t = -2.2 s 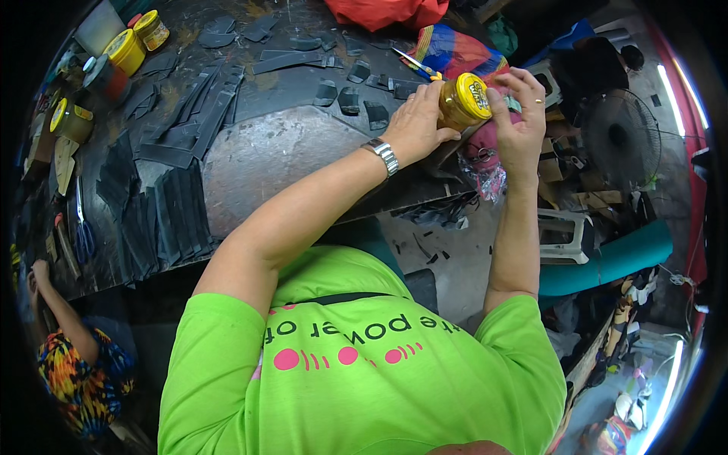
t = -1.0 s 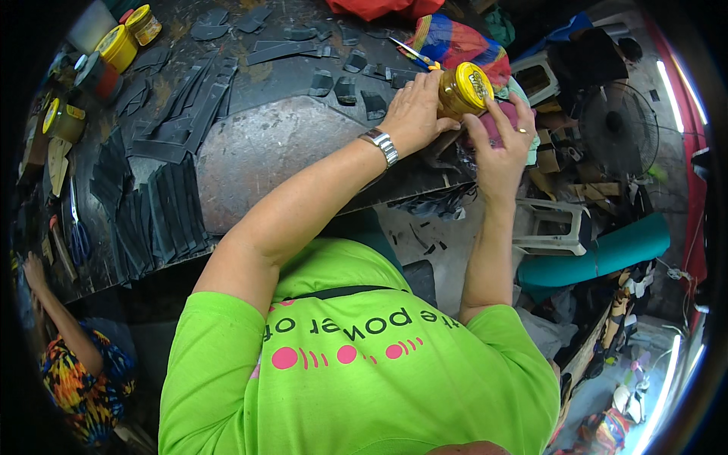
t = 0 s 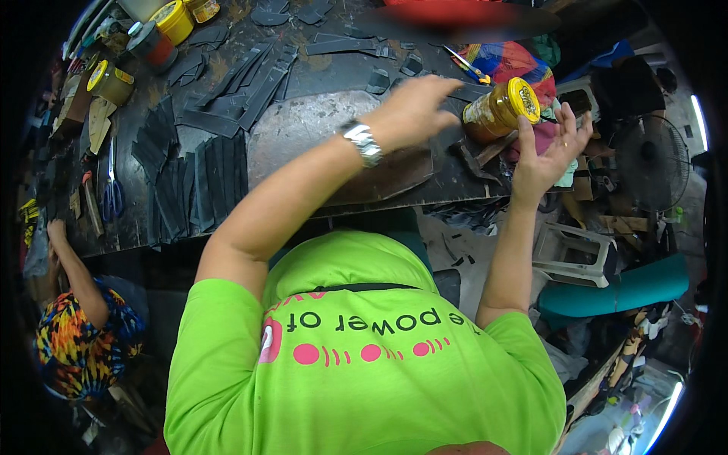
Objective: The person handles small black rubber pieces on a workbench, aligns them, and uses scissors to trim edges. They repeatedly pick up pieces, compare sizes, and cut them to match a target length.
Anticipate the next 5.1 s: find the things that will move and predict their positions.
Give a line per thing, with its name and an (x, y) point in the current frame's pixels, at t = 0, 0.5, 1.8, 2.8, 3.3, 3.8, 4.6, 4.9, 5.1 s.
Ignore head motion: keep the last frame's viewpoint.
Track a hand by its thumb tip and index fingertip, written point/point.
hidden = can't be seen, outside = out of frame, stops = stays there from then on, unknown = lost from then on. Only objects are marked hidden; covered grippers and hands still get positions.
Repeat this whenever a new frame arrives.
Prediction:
black rubber strip: hidden hidden (353, 118) (377, 126) (372, 120) (371, 118) (381, 132) stops
left hand: (454, 121)/(457, 83) (349, 96)/(348, 87) (315, 68)/(318, 55) (349, 124)/(348, 106) (355, 131)/(356, 113) (349, 118)/(352, 96) (345, 111)/(340, 99) stops
right hand: (517, 117)/(580, 109) (449, 85)/(444, 40) (387, 106)/(360, 58) (419, 152)/(416, 105) (411, 147)/(399, 106) (420, 143)/(397, 107) (402, 120)/(389, 73) (376, 110)/(345, 84) (399, 100)/(371, 72)

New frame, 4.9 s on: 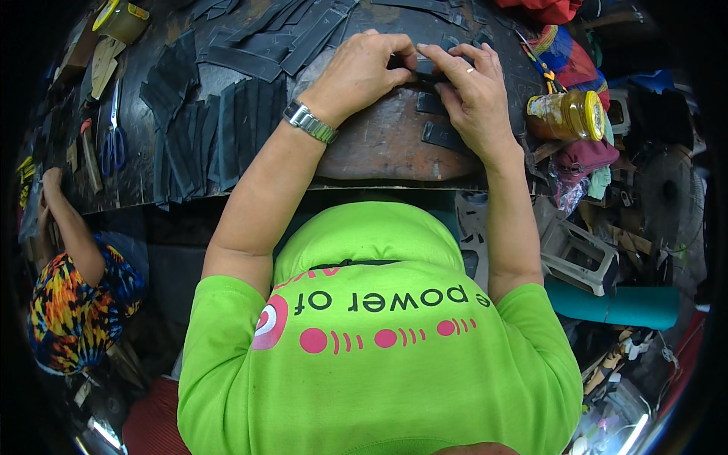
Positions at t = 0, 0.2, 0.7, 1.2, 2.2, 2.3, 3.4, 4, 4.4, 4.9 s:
black rubber strip: (446, 135) (446, 135) (457, 141) (459, 141) (446, 140) stops
black rubber strip: hidden hidden hidden hidden outside outside (364, 7) (357, 56) (361, 113) (333, 126)
black rubber strip: hidden hidden hidden hidden hidden hidden (390, 51) (311, 107) (268, 109) (268, 122)
black rubber strip: hidden hidden hidden hidden hidden hidden hidden (288, 121) (242, 128) (245, 140)
left hand: (409, 75)/(409, 62) (409, 76)/(408, 60) (399, 35)/(402, 26) outside outside outside (378, 30)/(378, 29) (316, 115)/(307, 109) (270, 121)/(264, 108) (276, 136)/(271, 122)
right hand: (445, 80)/(421, 45) (475, 77)/(458, 41) (488, 149)/(489, 103) (483, 155)/(489, 104) (445, 12)/outside (442, 12)/outside (408, 30)/outside (381, 48)/(364, 15) (396, 102)/(379, 64) (387, 88)/(373, 77)

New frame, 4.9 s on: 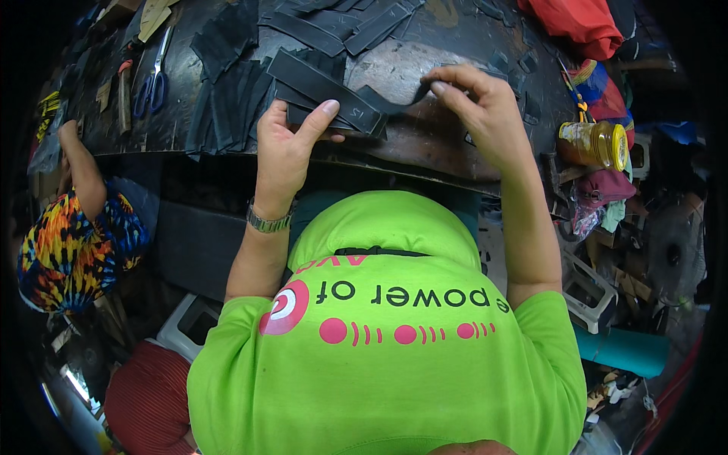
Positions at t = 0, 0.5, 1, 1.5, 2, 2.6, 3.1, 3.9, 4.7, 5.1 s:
black rubber strip: (397, 102) (395, 65) (392, 47) (415, 50) (388, 49) stops
black rubber strip: (325, 91) (341, 104) (356, 108) (389, 54) (387, 60) (408, 48) (410, 129) (396, 129) (425, 136) (425, 136)
black rubber strip: (298, 104) (315, 114) (330, 117) (383, 76) (367, 66) (381, 83) (338, 73) (309, 80) (396, 84) (409, 91)
left hand: (330, 106)/(327, 93) (349, 121)/(344, 107) (365, 127)/(362, 112) (391, 66)/(394, 49) (390, 70)/(389, 51) (384, 79)/(381, 71) (322, 71)/(324, 54) (296, 75)/(296, 51) (378, 77)/(391, 63) (392, 82)/(404, 70)
right hand: (441, 86)/(429, 73) (427, 57)/(429, 47) (430, 49)/(429, 54) (428, 28)/(432, 61) (439, 57)/(454, 21) (424, 63)/(431, 11) (444, 138)/(434, 90) (428, 143)/(419, 90) (525, 127)/(540, 88) (529, 109)/(545, 79)

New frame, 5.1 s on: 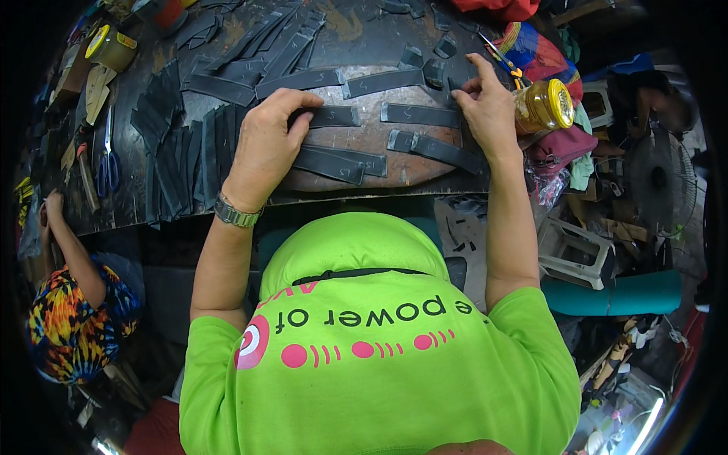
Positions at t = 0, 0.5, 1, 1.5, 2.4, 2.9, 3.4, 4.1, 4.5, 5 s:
black rubber strip: (325, 116) (326, 118) (324, 119) (323, 119) (304, 125) stops
round black rubber piece: (460, 75) (457, 69) (455, 70) (467, 89) (456, 116) (454, 123) (452, 125) (449, 127) stops
right hand: (457, 94)/(467, 58) (465, 81)/(468, 52) (452, 88)/(462, 53) (475, 84)/(489, 53) (468, 104)/(480, 69) (465, 110)/(479, 73) (464, 113)/(477, 76) (461, 113)/(476, 77) stops

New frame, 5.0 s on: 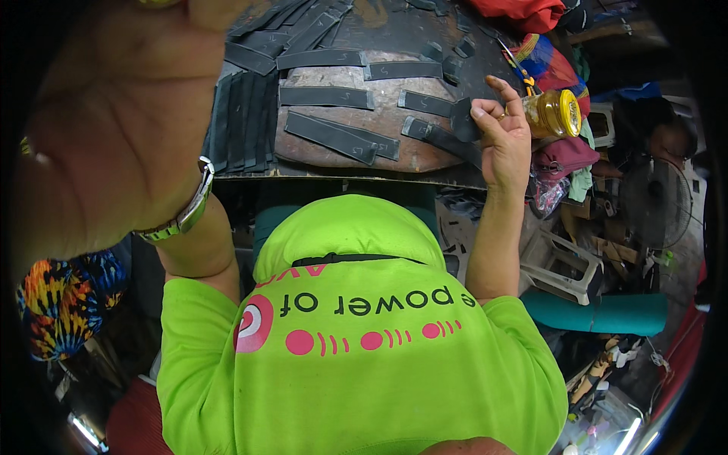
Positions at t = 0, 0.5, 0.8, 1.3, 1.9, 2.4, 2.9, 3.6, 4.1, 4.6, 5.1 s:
round black rubber piece: (464, 119) (463, 118) (461, 118) (459, 119) (457, 118) (454, 119) (456, 119) (451, 123) stops
left hand: (26, 182)/(72, 71) (43, 207)/(99, 64) (44, 224)/(102, 67) (41, 213)/(103, 41) unknown
right hand: (472, 110)/(489, 78) (471, 107)/(489, 76) (468, 107)/(484, 75) (467, 110)/(484, 76) (465, 108)/(481, 76) (461, 107)/(479, 75) (463, 108)/(478, 75) (457, 110)/(472, 77) stops

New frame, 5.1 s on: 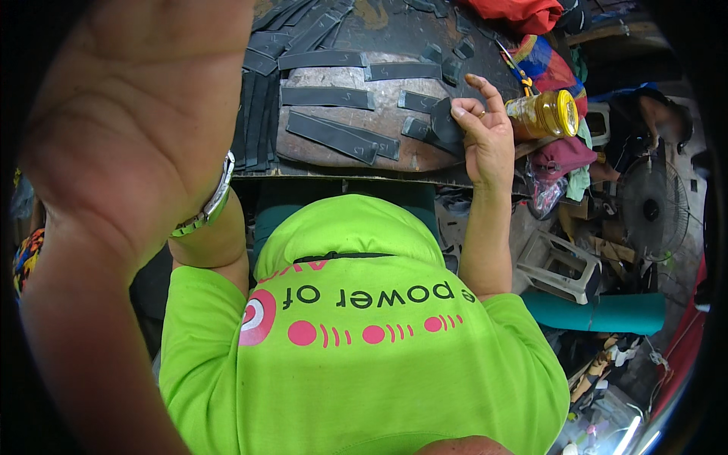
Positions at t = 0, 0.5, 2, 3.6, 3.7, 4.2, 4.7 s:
left hand: (54, 257)/(57, 85) (63, 191)/(85, 47) unknown

